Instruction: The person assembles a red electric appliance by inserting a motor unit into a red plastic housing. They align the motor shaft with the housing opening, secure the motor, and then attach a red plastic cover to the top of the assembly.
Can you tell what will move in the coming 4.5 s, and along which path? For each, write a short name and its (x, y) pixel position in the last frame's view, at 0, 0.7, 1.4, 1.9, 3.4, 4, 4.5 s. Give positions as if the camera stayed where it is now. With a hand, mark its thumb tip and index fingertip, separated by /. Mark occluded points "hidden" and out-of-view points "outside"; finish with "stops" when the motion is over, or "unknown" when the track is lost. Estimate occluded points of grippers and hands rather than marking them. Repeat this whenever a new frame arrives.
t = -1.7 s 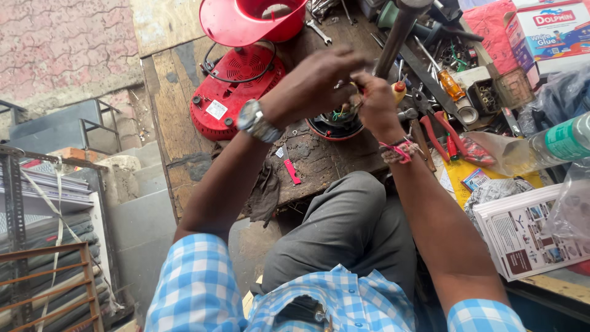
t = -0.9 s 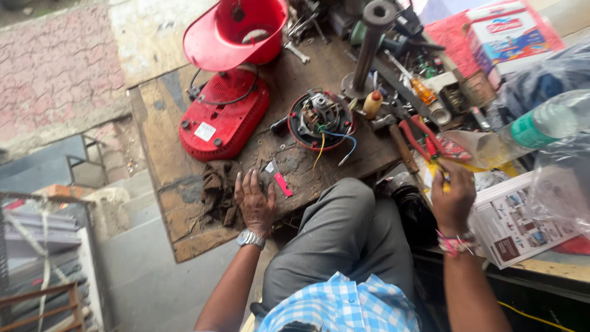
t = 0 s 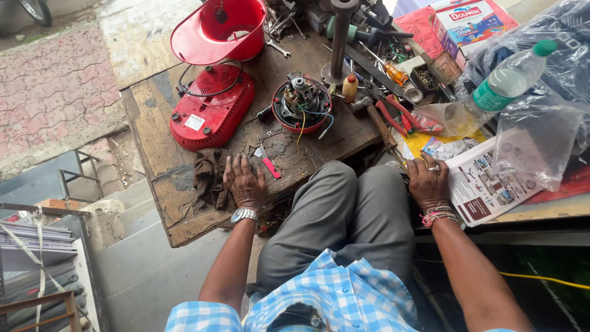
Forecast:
round red and black jar base: (302, 109) (302, 109) (302, 109) (302, 109) (298, 91) (297, 93) (291, 93)
left hand: (259, 169)/(244, 155) (261, 170)/(248, 156) (259, 164)/(245, 147) (263, 162)/(251, 143) (282, 102)/(279, 91) (285, 98)/(279, 94) (243, 113)/(228, 103)
right hand: (411, 168)/(410, 161) (407, 167)/(409, 158) (451, 205)/(473, 176) (367, 131)/(380, 103) (323, 74)/(322, 68) (316, 81)/(314, 77) (326, 72)/(326, 60)

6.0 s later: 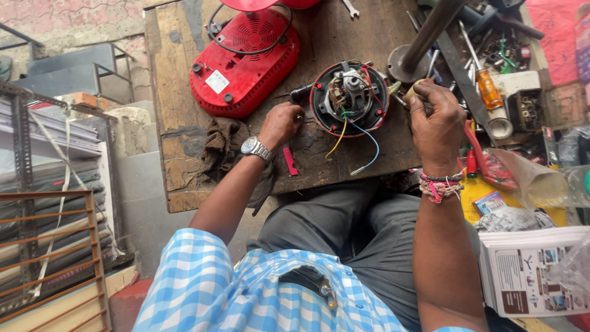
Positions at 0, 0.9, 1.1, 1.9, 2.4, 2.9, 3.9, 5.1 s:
left hand: (299, 121)/(302, 115) (299, 118)/(299, 116) (299, 118)/(297, 118) (309, 127)/(312, 115) (305, 121)/(309, 112) (305, 130)/(310, 118) (294, 155)/(279, 140) (383, 136)/(374, 90)
right hand: (414, 95)/(418, 84) (436, 95)/(443, 86) (436, 96)/(443, 86) (438, 98)/(447, 87) (445, 99)/(454, 87) (447, 98)/(456, 86) (445, 97)/(453, 88) (461, 103)/(480, 88)

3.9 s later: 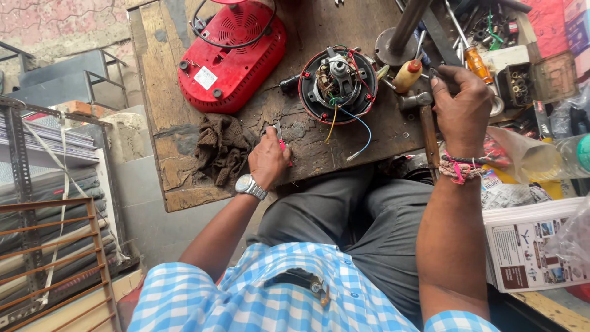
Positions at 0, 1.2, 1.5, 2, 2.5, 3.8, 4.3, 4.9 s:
red plastic housing: outside outside outside outside outside (221, 27) (203, 52) (202, 67)
pink utility knife: (285, 152) hidden hidden (469, 133) stops
left hand: (288, 149)/(271, 135) (370, 121)/(355, 74) (276, 70)/(252, 39) outside (214, 27)/(212, 8) (207, 94)/(200, 77) (170, 102)/(172, 89) (191, 127)/(188, 110)
right hand: (433, 78)/(440, 68) (451, 84)/(469, 66) (437, 90)/(462, 61) (418, 89)/(429, 68) (415, 88)/(425, 70) (411, 90)/(421, 74) stops

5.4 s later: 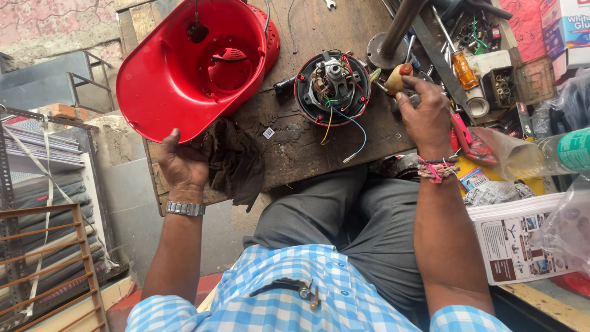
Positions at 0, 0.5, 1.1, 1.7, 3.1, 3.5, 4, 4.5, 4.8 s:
metal motor unit with wires: (332, 81) (332, 81) (336, 91) (344, 90) (339, 84) (338, 85) (318, 33) (293, 128) (302, 109)
round red and black jar base: (332, 93) (332, 93) (332, 93) (332, 93) (332, 93) (332, 93) (332, 93) (322, 48) (319, 27)
left hand: (172, 131)/(179, 121) (300, 135)/(291, 101) (353, 87)/(359, 74) (364, 35)/(365, 28) (345, 114)/(333, 46) (339, 106)/(331, 51) (331, 55)/(302, 1) (293, 140)/(275, 100) (309, 116)/(285, 80)
right hand: (398, 95)/(405, 78) (364, 109)/(363, 79) (376, 95)/(371, 82) (329, 108)/(361, 59) (351, 86)/(355, 74) (368, 100)/(383, 66) (353, 135)/(356, 124) (321, 117)/(318, 89) (354, 90)/(340, 80)

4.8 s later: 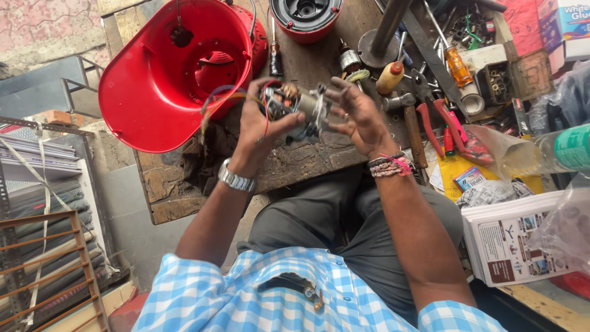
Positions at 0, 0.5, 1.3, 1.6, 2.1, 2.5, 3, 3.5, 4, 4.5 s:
red plastic housing: (178, 74) (178, 74) (182, 79) (231, 69) (321, 137) (308, 135) (304, 136) stops
metal motor unit with wires: (295, 111) (342, 85) (434, 59) (433, 62) (431, 65) (424, 69) (387, 75) (374, 66) (347, 92) (333, 81)
left hand: (303, 118)/(278, 82) (362, 101)/(312, 19) (229, 98)/(225, 99) (202, 56)/(204, 57) (278, 108)/(288, 103) (276, 108)/(280, 104) (251, 120)/(248, 111) (292, 131)/(277, 109) (295, 119)/(292, 92) (292, 121)/(291, 107)
right hand: (347, 90)/(334, 81) (375, 94)/(346, 86) (472, 86)/(418, 54) (469, 89)/(432, 59) (466, 84)/(433, 60) (461, 81)/(430, 63) (396, 94)/(410, 46) (365, 108)/(392, 39) (342, 126)/(355, 64) (327, 107)/(318, 53)

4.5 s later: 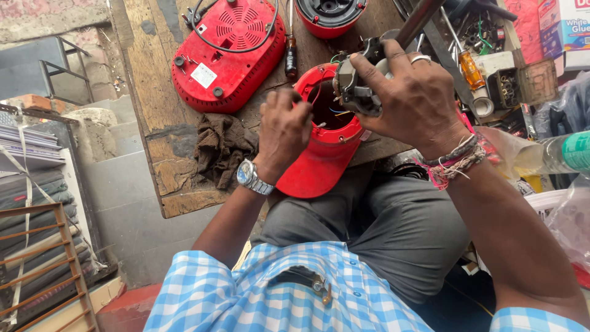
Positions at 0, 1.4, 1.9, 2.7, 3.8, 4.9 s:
metal motor unit with wires: (364, 83) (342, 91) (345, 91) (348, 93) (345, 94) (343, 86)
left hand: (310, 119)/(310, 105) (328, 131)/(318, 91) (329, 135)/(318, 96) (327, 131)/(318, 89) (327, 131)/(311, 83) (330, 129)/(313, 74)
right hand: (354, 108)/(353, 54) (361, 114)/(323, 81) (355, 97)/(325, 85) (361, 125)/(326, 58) (368, 114)/(348, 59) (362, 106)/(357, 67)

